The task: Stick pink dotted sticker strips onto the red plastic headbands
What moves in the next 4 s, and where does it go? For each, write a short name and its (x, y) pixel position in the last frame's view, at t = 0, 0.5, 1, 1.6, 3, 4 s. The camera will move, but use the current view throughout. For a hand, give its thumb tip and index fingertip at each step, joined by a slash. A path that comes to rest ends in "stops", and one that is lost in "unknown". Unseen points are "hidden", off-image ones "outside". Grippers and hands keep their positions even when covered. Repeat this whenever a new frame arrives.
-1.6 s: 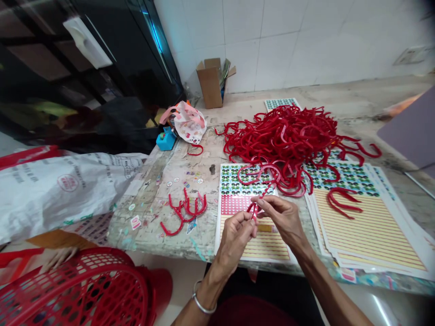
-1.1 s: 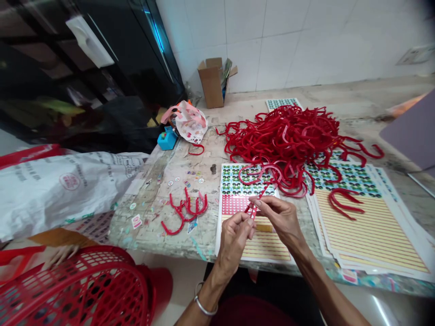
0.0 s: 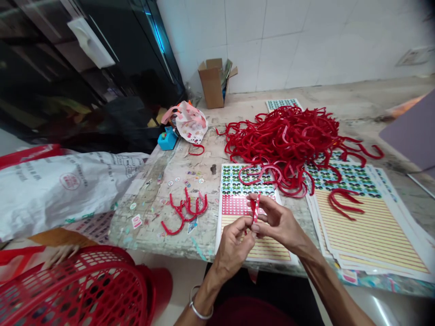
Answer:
red plastic headband: (254, 207) (251, 211) (252, 221) (222, 204) hidden hidden
red plastic headband: (246, 172) (246, 172) (246, 172) (246, 172) (230, 174) (214, 195)
yellow craft knife: (266, 229) (266, 229) (266, 229) (266, 229) (266, 229) (237, 210)
pink dotted sticker strip: (256, 206) (253, 212) (253, 223) (222, 205) hidden hidden
left hand: (258, 231)/(263, 230) (256, 233)/(260, 237) (253, 238)/(258, 244) (224, 213)/(228, 219) (221, 199)/(225, 201) (215, 212)/(219, 212)
right hand: (255, 225)/(252, 198) (253, 223)/(253, 195) (254, 221)/(253, 197) (252, 190)/(249, 184) (248, 181)/(242, 184) (241, 210)/(236, 209)

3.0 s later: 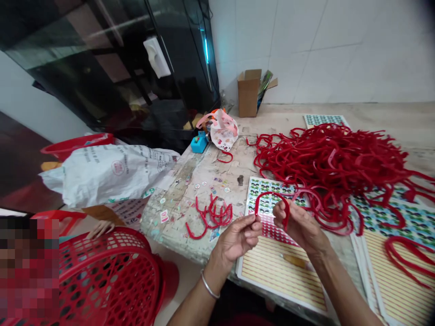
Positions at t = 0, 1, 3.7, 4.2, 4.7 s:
red plastic headband: (271, 195) (246, 210) (238, 206) (243, 209) (245, 209)
yellow craft knife: (295, 261) (266, 231) (272, 229) hidden hidden
left hand: (256, 219)/(260, 222) (244, 228)/(247, 228) (244, 239)/(255, 245) (241, 231)/(246, 232) (242, 229)/(246, 227)
right hand: (290, 207)/(281, 207) (271, 232)/(265, 229) (277, 229)/(271, 228) (260, 227)/(257, 228) (257, 226)/(256, 229)

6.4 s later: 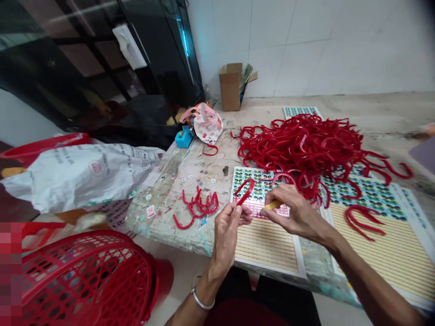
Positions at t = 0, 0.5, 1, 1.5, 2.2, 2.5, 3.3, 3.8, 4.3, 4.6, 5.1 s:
red plastic headband: (248, 186) (254, 187) (245, 183) (248, 190) (251, 201) (250, 201) (250, 203) (250, 204) (249, 205) (249, 206) (252, 207)
yellow craft knife: (272, 206) (266, 208) (271, 231) (267, 232) stops
pink dotted sticker strip: (257, 212) (256, 213) (254, 206) (258, 213) (256, 202) (255, 202) (258, 201) (261, 200) (262, 199) (266, 195) (266, 192)
left hand: (240, 208)/(247, 210) (246, 208)/(254, 212) (240, 203)/(246, 204) (243, 212)/(250, 212) (251, 216)/(258, 215) (249, 215)/(257, 217) (252, 216)/(259, 219) (250, 214)/(259, 218) (249, 215)/(258, 218) (250, 216)/(258, 222) (250, 220)/(259, 227)
right hand: (265, 209)/(270, 208) (260, 211)/(266, 210) (265, 230)/(265, 225) (268, 212)/(271, 217) (257, 206)/(257, 209) (255, 206)/(254, 208) (256, 207)/(256, 211) (257, 208)/(253, 208) (256, 207)/(253, 206) (255, 205)/(254, 207) (261, 202)/(258, 201)

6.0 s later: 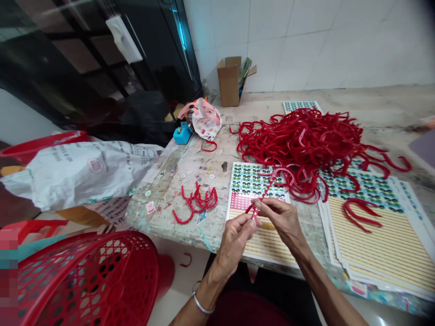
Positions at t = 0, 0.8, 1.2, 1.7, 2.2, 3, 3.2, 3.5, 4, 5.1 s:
pink dotted sticker strip: (266, 191) (257, 217) (257, 217) (263, 201) (267, 202) (274, 214) (273, 203) (270, 203) (263, 203) (258, 213)
left hand: (255, 220)/(264, 224) (261, 223)/(269, 219) (261, 222)/(268, 219) (253, 221)/(263, 225) (258, 229)/(267, 226) (261, 226)/(269, 223) (259, 226)/(268, 227) (259, 227)/(267, 231) (258, 228)/(264, 238) (259, 232)/(268, 227)
right hand: (258, 205)/(256, 204) (263, 212)/(259, 213) (263, 213)/(258, 211) (256, 210)/(254, 209) (265, 207)/(262, 209) (270, 216)/(266, 215) (268, 209)/(265, 211) (263, 211)/(261, 213) (260, 217)/(264, 193) (257, 224)/(258, 198)

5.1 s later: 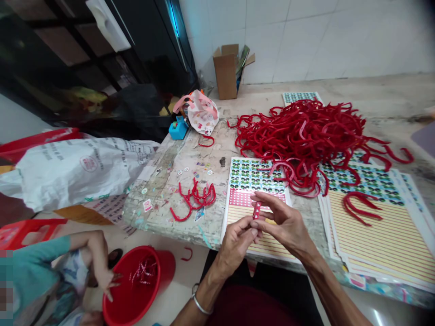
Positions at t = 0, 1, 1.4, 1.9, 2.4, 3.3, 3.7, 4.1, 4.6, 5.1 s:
red plastic headband: (256, 211) (212, 192) stops
red plastic headband: (266, 170) (266, 170) (269, 169) (304, 155) (273, 172) (233, 194) (229, 189) stops
pink dotted sticker strip: (257, 210) (214, 193) (215, 192) hidden hidden hidden hidden hidden hidden hidden
left hand: (258, 230)/(267, 224) (218, 203)/(220, 196) (225, 211)/(226, 202) (250, 212)/(256, 212) (256, 197)/(264, 196) (231, 214)/(230, 213) (229, 206)/(229, 205) stops
right hand: (256, 222)/(257, 194) (283, 185)/(280, 183) (272, 166)/(274, 172) (307, 163)/(300, 158) (289, 188)/(281, 185) (279, 209)/(278, 205) (267, 213)/(262, 215) (238, 200)/(236, 202) stops

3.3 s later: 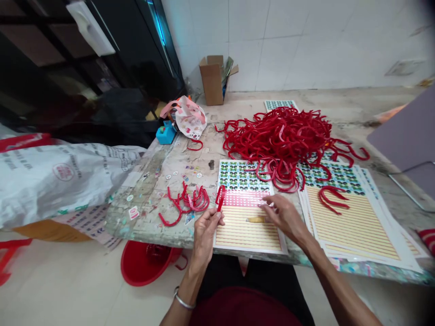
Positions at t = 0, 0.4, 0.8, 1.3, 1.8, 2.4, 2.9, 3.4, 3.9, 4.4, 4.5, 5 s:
red plastic headband: (222, 194) (218, 190) (217, 187) (218, 188) (218, 188) (218, 187) (219, 189) (239, 177) (240, 176) (244, 190) stops
yellow craft knife: (257, 219) (254, 213) hidden hidden hidden (229, 198) (241, 196) (259, 193) (275, 200) (266, 197) (263, 198) (259, 199)
pink dotted sticker strip: hidden hidden hidden hidden hidden (225, 204) (291, 187) (247, 199) (247, 198) (254, 189) (252, 191) (249, 193)
left hand: (220, 214)/(220, 213) (219, 207)/(218, 206) (218, 205)/(218, 205) (217, 205)/(218, 204) (217, 206)/(217, 204) (218, 205)/(218, 204) (220, 204)/(220, 205) (236, 198)/(239, 197) (238, 199)/(241, 196) (244, 208)/(248, 210) stops
right hand: (265, 206)/(264, 202) (254, 211)/(250, 213) (227, 200)/(226, 202) (225, 201)/(224, 204) (226, 201)/(227, 203) (225, 200)/(228, 201) (288, 166)/(291, 165) (252, 197)/(259, 194) (258, 197)/(262, 208) (253, 196)/(256, 202) (250, 197)/(254, 203) (245, 199)/(249, 203)

